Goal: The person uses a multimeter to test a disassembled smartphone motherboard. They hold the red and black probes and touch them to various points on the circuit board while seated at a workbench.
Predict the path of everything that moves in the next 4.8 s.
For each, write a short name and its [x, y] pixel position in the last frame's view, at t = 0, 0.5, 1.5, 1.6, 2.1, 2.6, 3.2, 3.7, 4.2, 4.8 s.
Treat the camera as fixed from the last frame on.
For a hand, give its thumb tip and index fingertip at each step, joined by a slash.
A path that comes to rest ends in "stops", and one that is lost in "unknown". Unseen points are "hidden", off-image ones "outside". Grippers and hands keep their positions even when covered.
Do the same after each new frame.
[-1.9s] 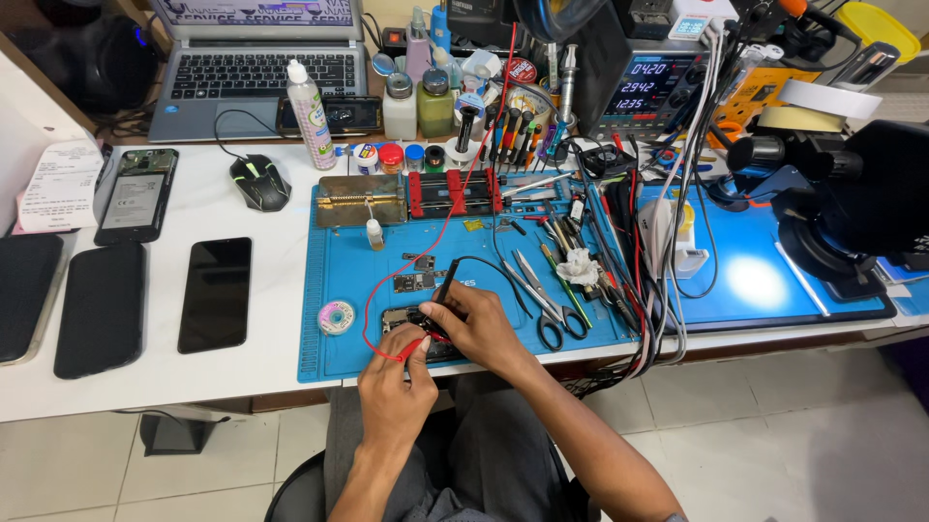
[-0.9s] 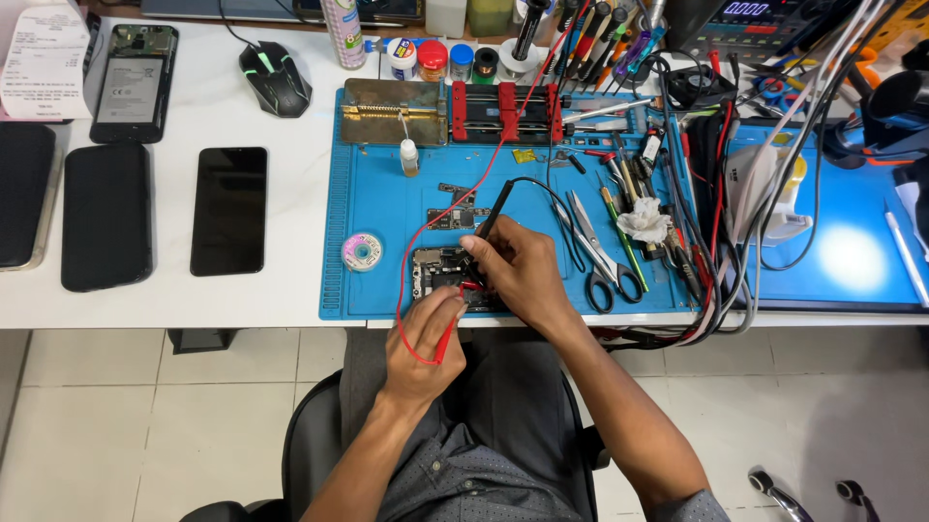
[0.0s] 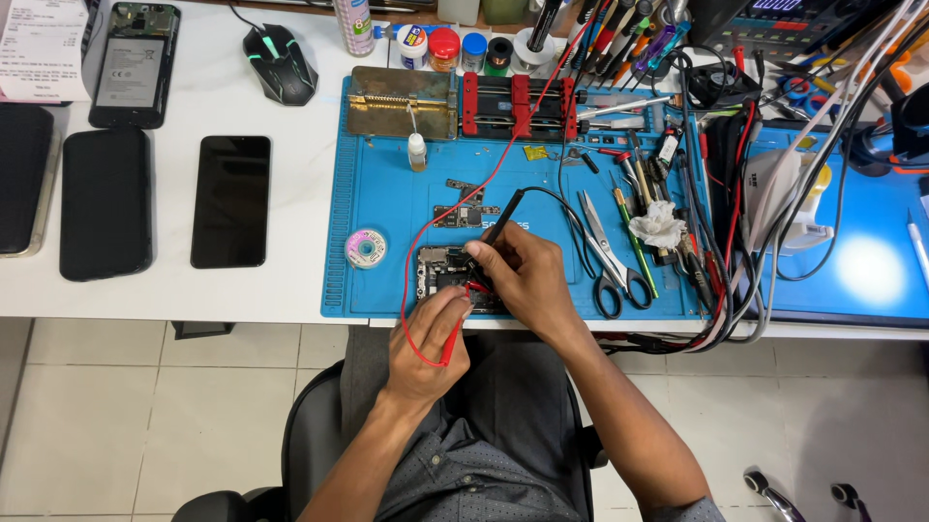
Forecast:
right hand: [474, 245]/[482, 251] [476, 245]/[483, 253] [471, 250]/[495, 263] stops

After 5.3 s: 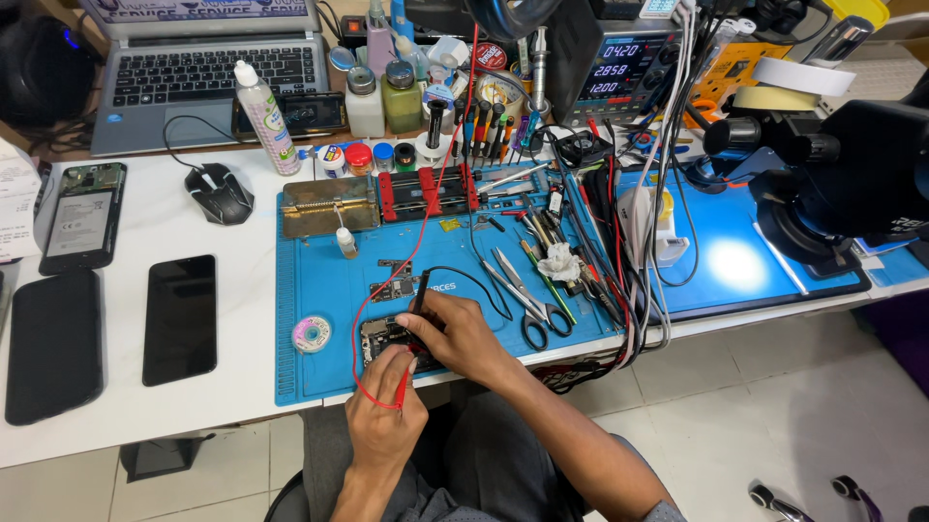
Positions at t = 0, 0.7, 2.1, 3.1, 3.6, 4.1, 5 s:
black test probe: [420, 294] [419, 294] [420, 295] [420, 295] [421, 295] [444, 278] [427, 287]
right hand: [400, 320]/[419, 327] [400, 320]/[424, 329] [400, 320]/[419, 328] [400, 320]/[423, 329] [400, 321]/[422, 328] [418, 297]/[426, 306] [409, 312]/[418, 314]

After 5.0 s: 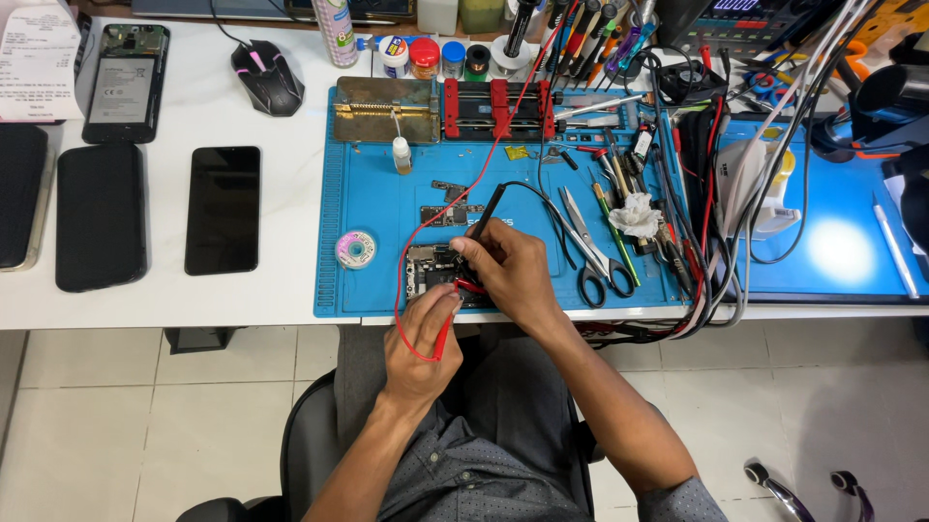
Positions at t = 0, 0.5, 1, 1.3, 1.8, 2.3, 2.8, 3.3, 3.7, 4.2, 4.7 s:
black test probe: [485, 216] [483, 219] [481, 219] [481, 220] [479, 223] [474, 230] stops

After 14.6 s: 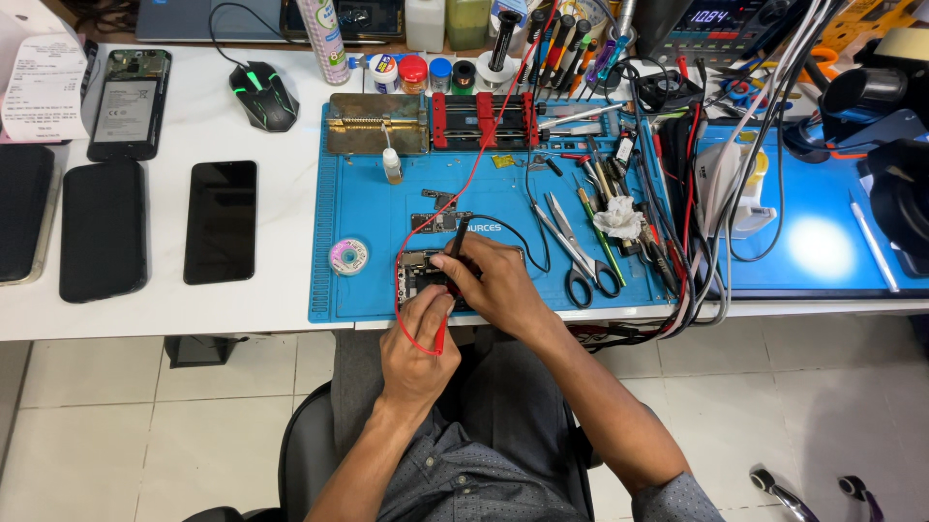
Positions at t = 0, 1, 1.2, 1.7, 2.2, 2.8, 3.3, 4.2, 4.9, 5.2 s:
red test probe: [441, 331] [442, 329] [444, 328] [448, 313] [440, 298] [427, 315] [394, 365] [427, 327] [429, 327] [436, 341]
black test probe: [459, 241] [458, 241] [458, 241] [459, 240] [457, 240] [540, 190] [554, 204] [496, 230] [527, 235] [566, 227]
left hand: [441, 302]/[452, 298] [442, 303]/[453, 298] [442, 302]/[453, 297] [443, 298]/[456, 291] [444, 287]/[453, 282] [439, 295]/[447, 290] [417, 339]/[409, 331] [438, 312]/[437, 300] [442, 309]/[441, 298] [455, 321]/[450, 312]
right hand: [436, 257]/[443, 260] [436, 258]/[443, 261] [437, 259]/[443, 260] [437, 256]/[444, 259] [436, 256]/[442, 259] [508, 199]/[505, 210] [533, 206]/[530, 213] [465, 254]/[470, 248] [492, 254]/[494, 250] [530, 242]/[534, 236]

